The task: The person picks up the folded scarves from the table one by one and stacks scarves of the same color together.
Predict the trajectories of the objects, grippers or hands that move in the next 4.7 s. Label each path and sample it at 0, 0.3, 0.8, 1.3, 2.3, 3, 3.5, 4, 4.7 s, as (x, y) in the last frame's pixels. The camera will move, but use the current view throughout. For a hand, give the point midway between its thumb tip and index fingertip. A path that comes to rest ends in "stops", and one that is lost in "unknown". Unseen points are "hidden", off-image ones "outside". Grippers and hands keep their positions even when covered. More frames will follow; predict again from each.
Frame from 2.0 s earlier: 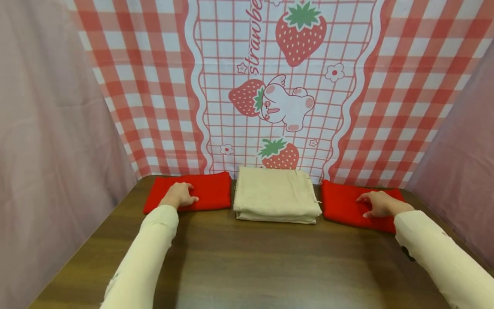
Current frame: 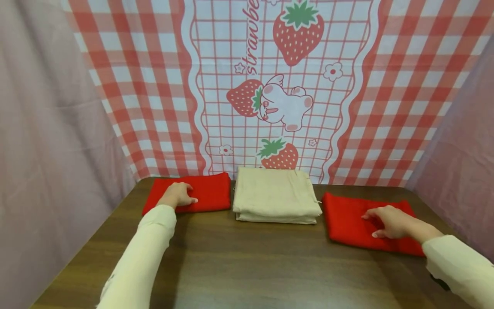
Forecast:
folded red scarf: (373, 223) (375, 226) (377, 234) (379, 240) (378, 251) (376, 258) (375, 258) (372, 260) (364, 261)
right hand: (370, 228) (371, 232) (374, 240) (377, 245) (377, 255) (374, 263) (372, 265) (370, 264) (360, 266)

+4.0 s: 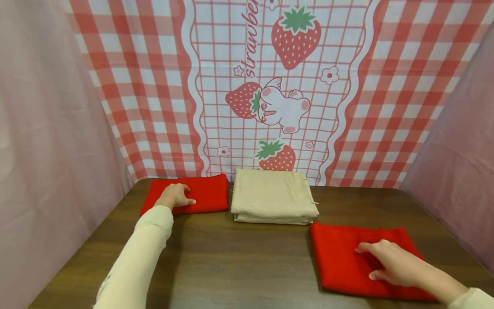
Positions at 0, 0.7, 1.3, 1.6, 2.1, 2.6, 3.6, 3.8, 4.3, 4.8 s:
folded red scarf: (368, 259) (360, 261) (354, 260) (345, 259) (337, 259) (327, 259) (309, 259) (305, 260) (297, 259) (289, 260)
right hand: (366, 264) (357, 265) (347, 265) (341, 265) (332, 265) (323, 266) (305, 266) (302, 266) (294, 266) (288, 265)

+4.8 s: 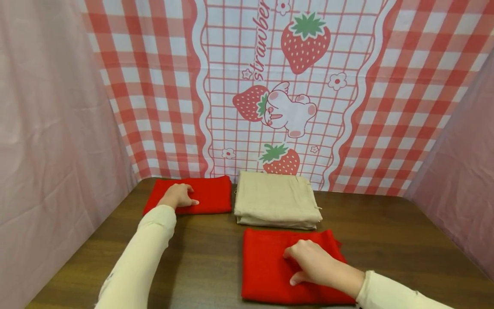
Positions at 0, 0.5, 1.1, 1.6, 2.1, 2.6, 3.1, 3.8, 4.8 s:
folded red scarf: (190, 196) (190, 196) (190, 196) (190, 196) (189, 198) (189, 200) (188, 203) (188, 205) (184, 212)
right hand: (291, 269) (287, 271) (283, 270) (284, 270) (282, 266) (267, 251) (252, 240) (241, 227) (230, 204)

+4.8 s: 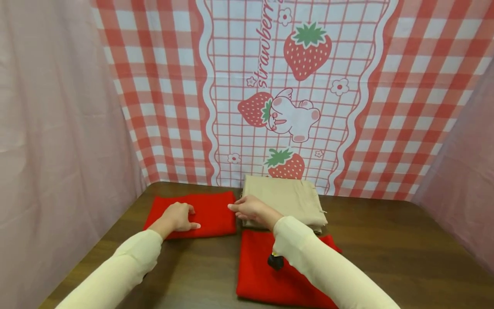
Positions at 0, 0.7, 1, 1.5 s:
left hand: (202, 220) (201, 222) (202, 222) (182, 218)

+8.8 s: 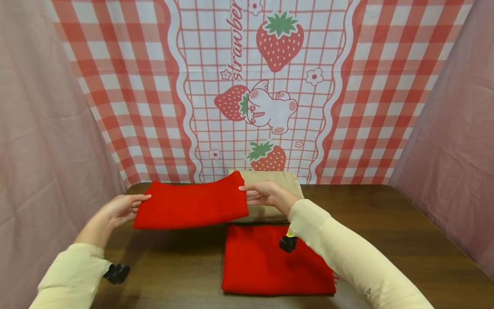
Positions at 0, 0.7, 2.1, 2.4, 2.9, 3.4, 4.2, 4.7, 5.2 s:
folded red scarf: (193, 205) (199, 205) (206, 206) (208, 207) (211, 208) (216, 210) (221, 210) (226, 211) (231, 212)
left hand: (157, 196) (163, 197) (170, 196) (171, 197) (175, 196) (179, 196) (183, 196) (189, 197) (193, 197)
right hand: (248, 186) (254, 188) (261, 192) (262, 194) (267, 195) (270, 198) (276, 197) (281, 199) (285, 201)

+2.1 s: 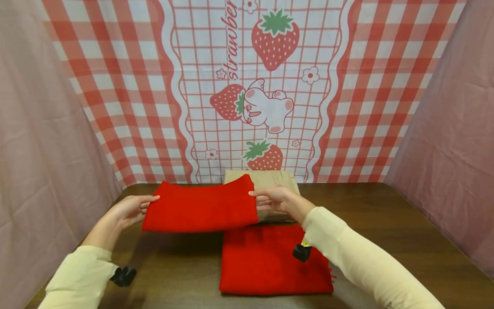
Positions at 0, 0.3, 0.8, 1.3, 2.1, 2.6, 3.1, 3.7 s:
folded red scarf: (203, 207) (204, 208) (208, 208) (213, 210) (218, 211) (223, 211) (228, 212) (235, 214)
left hand: (166, 197) (167, 198) (171, 197) (175, 197) (179, 197) (185, 197) (189, 198) (195, 199)
right hand: (258, 192) (259, 194) (264, 195) (267, 198) (273, 197) (278, 198) (282, 200) (288, 203)

